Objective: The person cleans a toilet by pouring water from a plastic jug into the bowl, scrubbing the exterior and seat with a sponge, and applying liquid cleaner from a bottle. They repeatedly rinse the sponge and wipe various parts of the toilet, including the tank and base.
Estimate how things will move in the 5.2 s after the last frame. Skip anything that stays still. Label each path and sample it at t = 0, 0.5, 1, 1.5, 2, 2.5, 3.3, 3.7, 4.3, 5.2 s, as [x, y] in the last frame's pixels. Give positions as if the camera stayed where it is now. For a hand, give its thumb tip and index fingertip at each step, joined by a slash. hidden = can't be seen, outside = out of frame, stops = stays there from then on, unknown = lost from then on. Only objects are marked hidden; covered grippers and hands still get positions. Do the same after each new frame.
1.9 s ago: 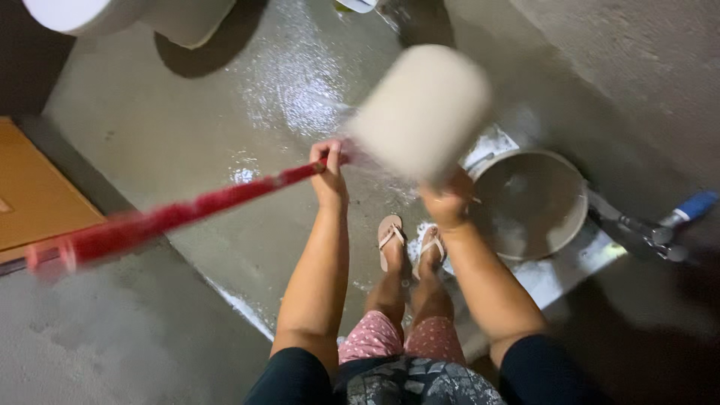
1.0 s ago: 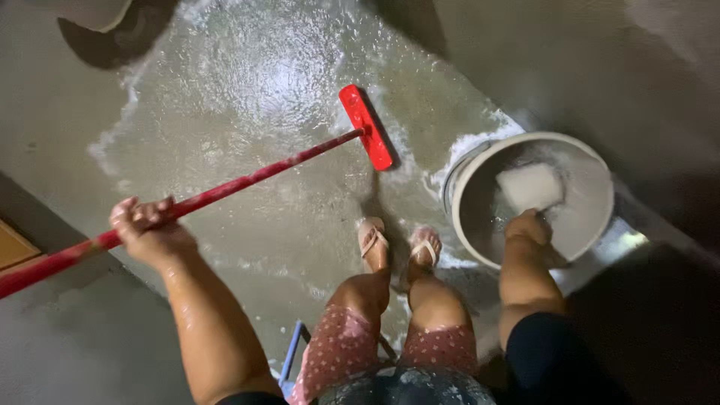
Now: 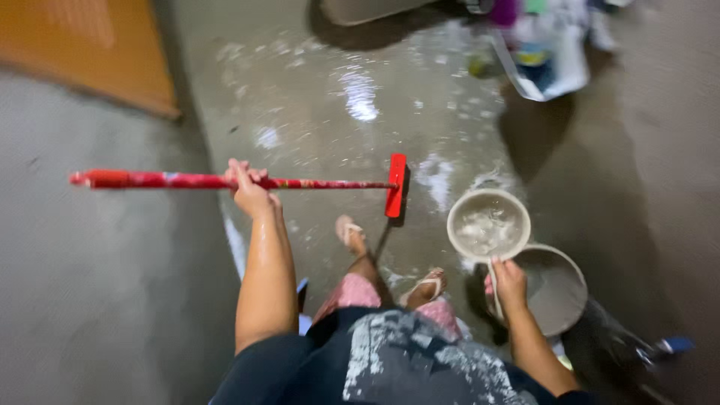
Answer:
red long-handled floor brush: [264, 183] [10, 331] outside [15, 286] [58, 280] [105, 267] [53, 163] stops
beige plastic water dipper: [488, 226] [282, 142] [188, 166] [211, 148] [277, 142] [339, 158] [367, 94] [325, 81] [350, 44] [342, 20]
left hand: [235, 167]/[242, 170] outside outside outside [103, 262]/[119, 277] [87, 258]/[104, 277] [183, 148]/[187, 156] [266, 66]/[267, 69] [252, 80]/[255, 79] [290, 78]/[291, 79]
right hand: [496, 258]/[489, 269] [270, 177]/[279, 186] [147, 184]/[161, 189] [152, 165]/[163, 171] [220, 160]/[227, 170] [301, 171]/[303, 182] [341, 82]/[344, 94] [300, 50]/[311, 60] [315, 20]/[316, 30] [357, 92]/[362, 94]

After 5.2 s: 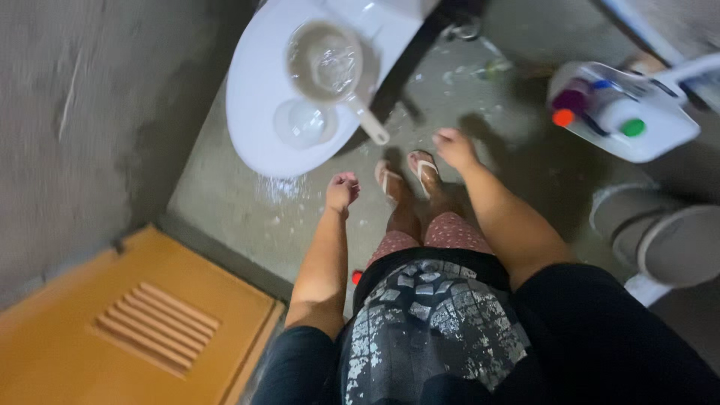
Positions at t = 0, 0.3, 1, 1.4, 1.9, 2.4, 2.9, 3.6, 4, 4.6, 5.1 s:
dark blue scouring pad: hidden hidden [666, 103] [702, 121] [499, 52] [211, 132] [256, 134] [251, 118] outside outside outside
left hand: [352, 178]/[353, 177] [404, 166]/[401, 160] [475, 171]/[476, 169] [434, 171]/[437, 172] [318, 192]/[319, 191] [268, 266]/[270, 262] [293, 273]/[295, 270] [274, 239]/[276, 236] [270, 202]/[271, 200] [263, 161]/[266, 161] [259, 145]/[261, 144]
right hand: [436, 138]/[438, 133] [562, 152]/[559, 151] [642, 129]/[650, 125] outside [526, 64]/[537, 48] [221, 142]/[218, 138] [257, 148]/[259, 148] [247, 102]/[239, 111] outside outside outside

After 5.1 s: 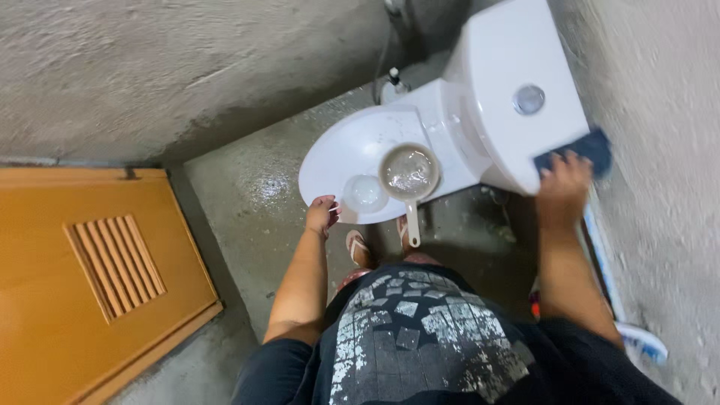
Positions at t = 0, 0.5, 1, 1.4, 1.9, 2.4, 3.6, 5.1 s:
dark blue scouring pad: [576, 155] [508, 37] [559, 154] [490, 87] [535, 123] [504, 134] [525, 163] [571, 217]
left hand: [331, 199]/[332, 198] [312, 232]/[313, 231] [317, 224]/[318, 223] [301, 251]/[300, 249] [276, 278]/[279, 275] [325, 235]/[325, 236] [300, 235]/[301, 235] [503, 218]/[508, 197]
right hand: [542, 169]/[550, 154] [483, 73]/[493, 50] [541, 157]/[554, 143] [475, 106]/[474, 85] [534, 118]/[542, 107] [492, 154]/[492, 136] [494, 173]/[528, 148] [540, 211]/[581, 202]

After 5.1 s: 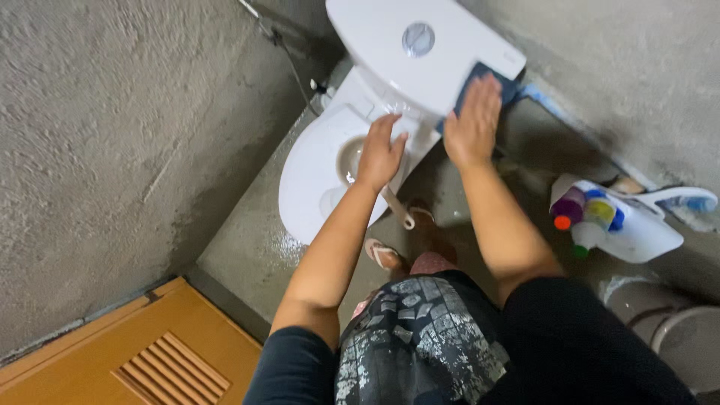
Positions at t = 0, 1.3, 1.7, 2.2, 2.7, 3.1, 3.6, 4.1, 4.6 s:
beige plastic water dipper: [353, 163] [353, 163] [353, 163] [316, 143] [243, 153] [249, 181] [257, 191] [245, 168] [245, 168]
dark blue scouring pad: [481, 93] [299, 57] [335, 108] [383, 114] [336, 64] [333, 98] [340, 91] [416, 124] [334, 125]
left hand: [404, 135]/[398, 114] [312, 243]/[310, 242] [367, 208]/[360, 206] [324, 171]/[318, 171] [257, 196]/[249, 192] [261, 216]/[263, 216] [271, 227]/[271, 223] [264, 235]/[259, 232] [269, 230]/[265, 225]
right hand: [451, 107]/[480, 74] [307, 85]/[297, 67] [359, 135]/[348, 120] [384, 137]/[379, 126] [343, 102]/[341, 87] [336, 100]/[333, 95] [338, 101]/[338, 92] [412, 145]/[413, 139] [342, 136]/[329, 124]

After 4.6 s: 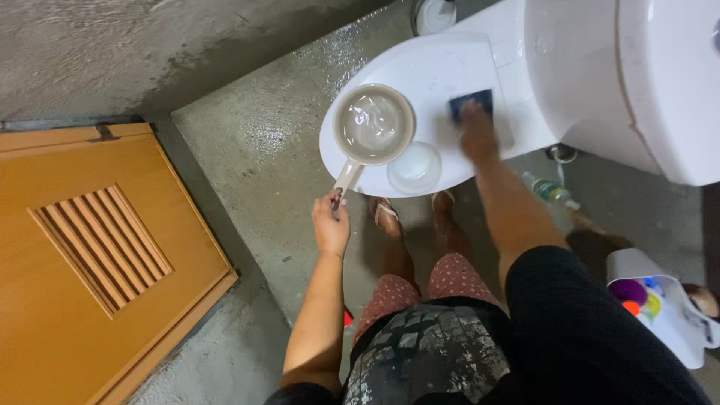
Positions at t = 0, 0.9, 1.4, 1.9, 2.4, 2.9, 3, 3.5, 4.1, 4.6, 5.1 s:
dark blue scouring pad: [471, 107] [494, 106] [511, 133] [504, 155] [510, 143] [493, 67] [483, 84] [450, 53] [458, 52] [471, 139] [438, 114]
clear plastic cup: [414, 168] [414, 168] [414, 168] [414, 168] [414, 168] [414, 168] [414, 168] [414, 168] [401, 183] [399, 183] [394, 177]
left hand: [342, 203]/[339, 194] [356, 203]/[353, 191] [371, 207]/[371, 195] [378, 211]/[380, 200] [377, 210]/[378, 201] [372, 206]/[371, 197] [371, 205]/[369, 196] [367, 199]/[365, 193] [378, 190]/[370, 169] [378, 195]/[367, 175] [378, 197]/[363, 177]
right hand: [471, 125]/[466, 102] [492, 118]/[499, 109] [497, 152]/[497, 142] [500, 160]/[500, 151] [522, 149]/[525, 138] [494, 78]/[491, 71] [491, 83]/[491, 79] [432, 66]/[442, 41] [444, 59]/[464, 37] [449, 143]/[471, 120] [428, 124]/[432, 101]

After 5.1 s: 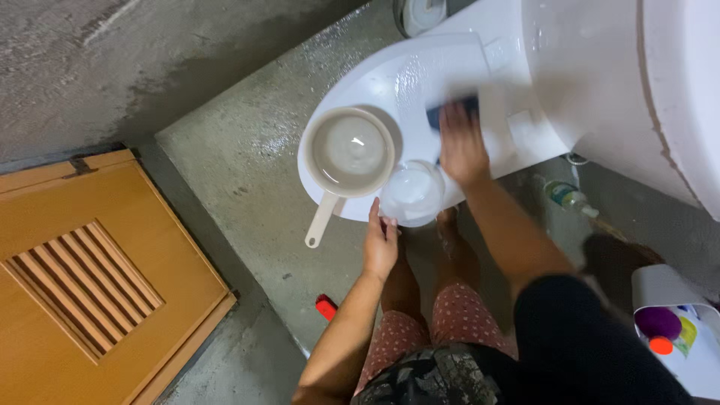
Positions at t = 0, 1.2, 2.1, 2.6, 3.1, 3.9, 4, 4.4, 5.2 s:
dark blue scouring pad: [453, 115] [513, 175] stops
clear plastic cup: [411, 194] [475, 249] stops
white cleaner bottle: [687, 333] outside hidden outside outside outside outside outside outside
left hand: [394, 220]/[374, 197] [622, 379]/[624, 363] outside [543, 347]/[544, 307] [579, 356]/[574, 283] [556, 328]/[529, 252] [542, 315]/[511, 242] [532, 279]/[504, 212] [566, 286]/[534, 225]
right hand: [443, 128]/[444, 101] [707, 397]/outside outside [689, 383]/outside outside outside outside outside outside

